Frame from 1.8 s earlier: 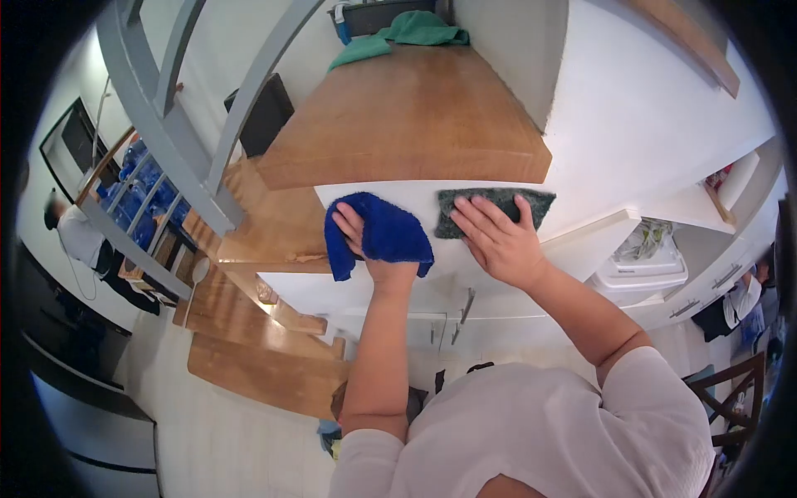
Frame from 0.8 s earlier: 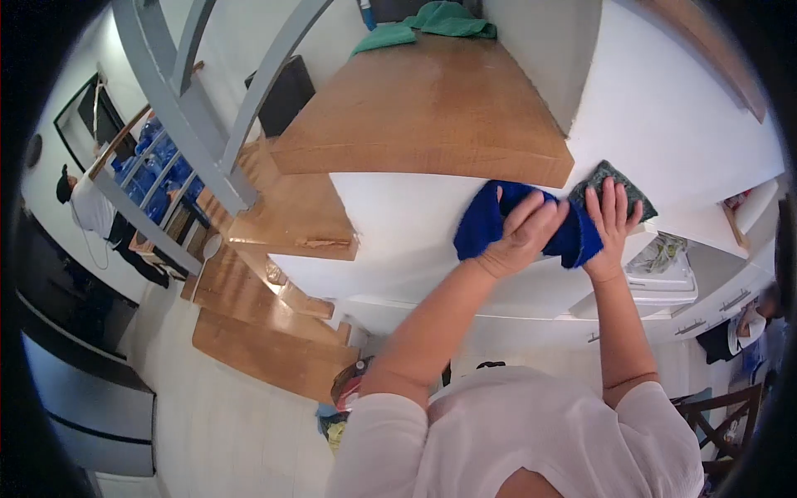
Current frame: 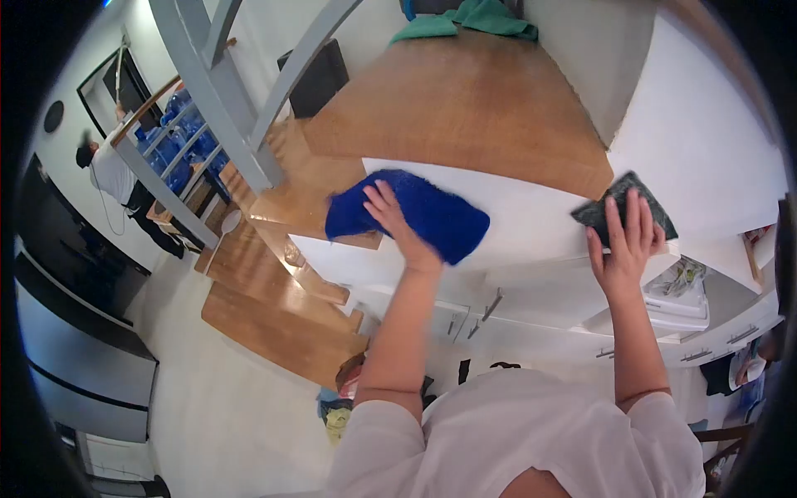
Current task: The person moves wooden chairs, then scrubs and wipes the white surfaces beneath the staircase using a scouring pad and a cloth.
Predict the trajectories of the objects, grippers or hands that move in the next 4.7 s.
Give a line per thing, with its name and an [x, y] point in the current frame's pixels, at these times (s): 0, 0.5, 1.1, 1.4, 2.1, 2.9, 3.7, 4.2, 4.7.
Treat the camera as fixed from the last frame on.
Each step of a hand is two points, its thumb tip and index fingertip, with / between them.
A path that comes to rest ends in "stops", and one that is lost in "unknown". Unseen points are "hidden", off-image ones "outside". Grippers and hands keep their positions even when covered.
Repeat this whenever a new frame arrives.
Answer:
blue microfiber cloth: [411, 214] [431, 251] [435, 251] [436, 251] [436, 235] [449, 205] [421, 231] [422, 232] [413, 270]
dark green scouring pad: [625, 213] [460, 204] [465, 205] [465, 198] [565, 214] [601, 220] [590, 222] [585, 222] [418, 225]
left hand: [446, 207]/[405, 183] [440, 246]/[439, 226] [450, 251]/[452, 236] [452, 249]/[454, 234] [438, 229]/[440, 207] [494, 185]/[449, 155] [446, 232]/[383, 218] [460, 226]/[400, 206] [431, 271]/[389, 255]
right hand: [590, 228]/[603, 199] [451, 229]/[420, 204] [458, 232]/[431, 204] [456, 232]/[433, 204] [538, 232]/[522, 203] [578, 231]/[583, 205] [570, 229]/[584, 200] [568, 229]/[583, 198] [422, 245]/[395, 221]

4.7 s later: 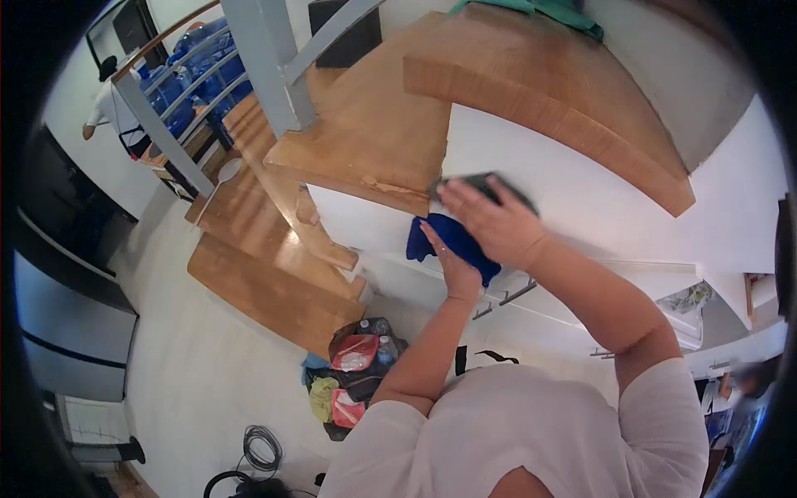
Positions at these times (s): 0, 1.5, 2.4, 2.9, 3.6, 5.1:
blue microfiber cloth: [451, 245] [449, 248] [465, 199] [442, 254] [377, 224] [446, 247]
dark green scouring pad: [483, 199] [494, 185] [603, 214] [511, 174] [487, 224] [584, 233]
left hand: [468, 248]/[428, 224] [465, 247]/[424, 223] [495, 210]/[473, 173] [455, 259]/[442, 237] [390, 214]/[352, 215] [415, 245]/[425, 229]
right hand: [483, 221]/[458, 190] [482, 222]/[453, 195] [583, 228]/[571, 202] [487, 206]/[463, 172] [487, 248]/[456, 223] [568, 253]/[557, 224]

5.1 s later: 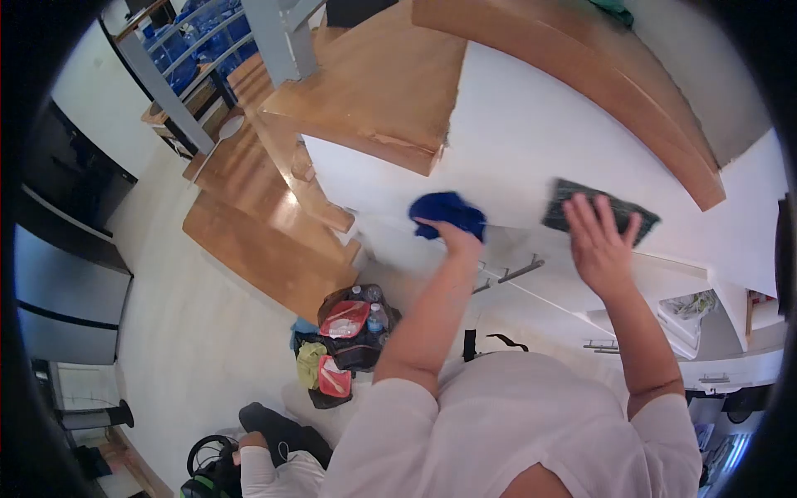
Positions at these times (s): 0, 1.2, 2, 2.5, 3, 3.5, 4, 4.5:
blue microfiber cloth: [447, 215] [516, 159] [546, 145] [518, 148] [591, 183] [567, 159] [533, 162] [515, 151]
dark green scouring pad: [599, 215] [681, 245] [643, 201] [652, 196] [692, 235] [713, 254] [715, 258] [624, 213]
left hand: [414, 210]/[427, 194] [537, 169]/[504, 115] [578, 124]/[511, 70] [509, 119]/[478, 73] [631, 218]/[629, 165] [603, 145]/[591, 104] [567, 140]/[512, 78] [546, 138]/[512, 90]
right hand: [579, 235]/[572, 201] [648, 254]/[673, 226] [619, 224]/[624, 188] [624, 214]/[636, 179] [666, 245]/[678, 216] [692, 255]/[717, 241] [696, 262]/[718, 244] [602, 227]/[604, 187]

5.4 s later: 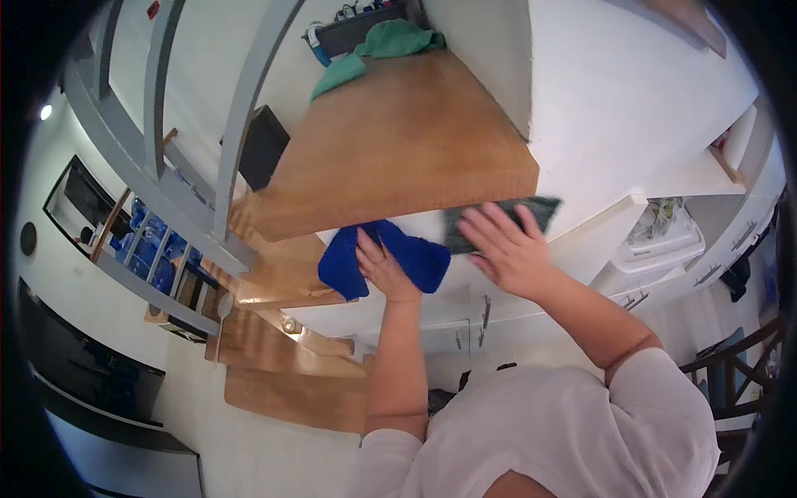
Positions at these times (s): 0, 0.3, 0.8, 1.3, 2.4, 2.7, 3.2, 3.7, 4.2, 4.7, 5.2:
blue microfiber cloth: [382, 258] [373, 262] [407, 247] [372, 261] [379, 263] [503, 231] [490, 240] [568, 62] [585, 74] [582, 73] [688, 111]
dark green scouring pad: [498, 224] [439, 224] [605, 185] [582, 191] [527, 216] [659, 126] [666, 136] [665, 139] [662, 145] hidden hidden
left hand: [398, 236]/[367, 223] [402, 236]/[364, 222] [393, 230]/[378, 207] [381, 240]/[354, 228] [390, 233]/[347, 220] [529, 232]/[519, 201] [516, 242]/[514, 217] [581, 70]/[580, 9] [570, 63]/[568, 3] [569, 74]/[582, 7] [693, 132]/[698, 85]
right hand: [474, 257]/[463, 224] [426, 259]/[396, 225] [575, 204]/[587, 169] [555, 216]/[558, 182] [523, 242]/[496, 223] [631, 132]/[648, 98] [641, 145]/[661, 114] [642, 153]/[658, 120] [637, 162]/[652, 127] unknown

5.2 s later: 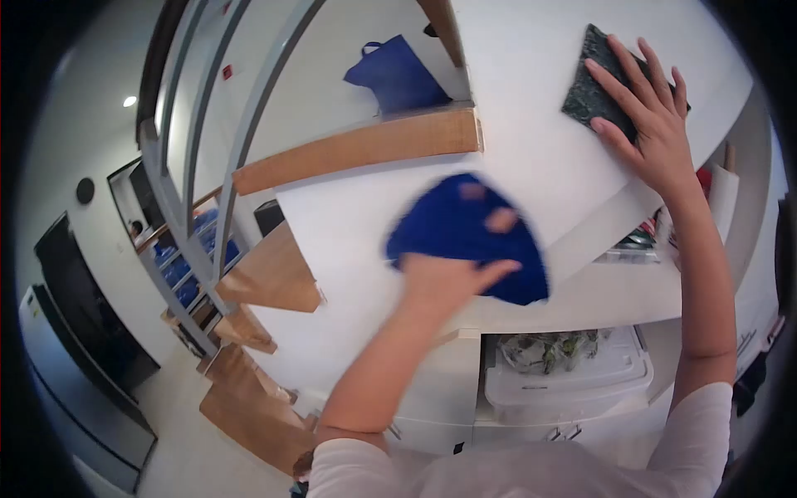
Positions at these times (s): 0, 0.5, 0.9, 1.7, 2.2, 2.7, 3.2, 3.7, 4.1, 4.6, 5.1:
blue microfiber cloth: [467, 239] [450, 231] [439, 231] [392, 257] [431, 248] [469, 244] [393, 269] [396, 269] [402, 272] [511, 241] [622, 65]
dark green scouring pad: [619, 90] [538, 96] [530, 98] [538, 104] [535, 110] [524, 110] [520, 212] [538, 124] outside [688, 47] [752, 210]
left hand: [496, 260]/[488, 200] [482, 247]/[463, 187] [499, 231]/[471, 179] [423, 262]/[387, 205] [480, 258]/[452, 201] [523, 255]/[507, 206] [418, 255]/[377, 222] [419, 259]/[384, 224] [422, 261]/[383, 227] [524, 223]/[504, 176] [640, 24]/outside
right hand: [601, 118]/[594, 65] [494, 122]/[482, 76] [496, 123]/[471, 76] [494, 129]/[484, 81] [496, 128]/[487, 81] [497, 132]/[482, 83] [492, 244]/[471, 202] [498, 166]/[480, 110] [488, 14]/outside [667, 37]/[667, 5] [766, 206]/[753, 190]

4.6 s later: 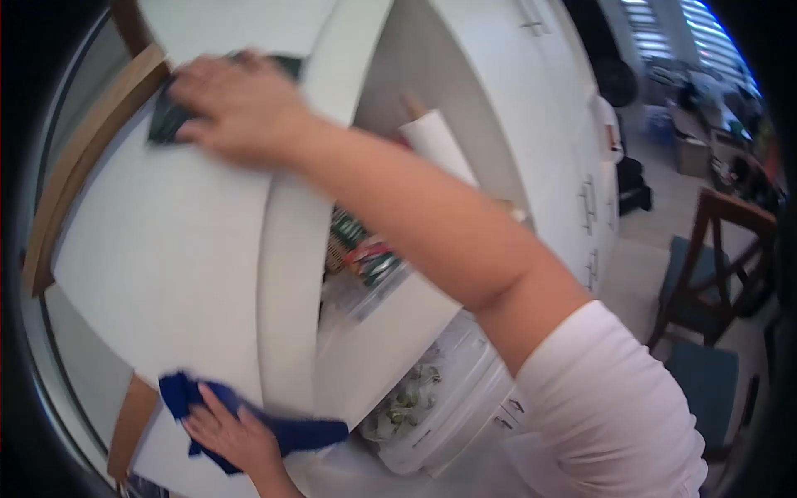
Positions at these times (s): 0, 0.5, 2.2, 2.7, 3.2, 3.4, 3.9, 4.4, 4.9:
blue microfiber cloth: [237, 423] [172, 221] hidden hidden hidden [332, 457] outside [235, 492] [202, 262]
dark green scouring pad: [224, 96] [453, 137] hidden hidden [635, 330] [627, 318] [323, 130] [181, 325] [229, 112]
left hand: [234, 403]/[194, 385] [162, 152]/[119, 151] unknown
right hand: [186, 130]/[180, 83] [466, 114]/[442, 115] unknown

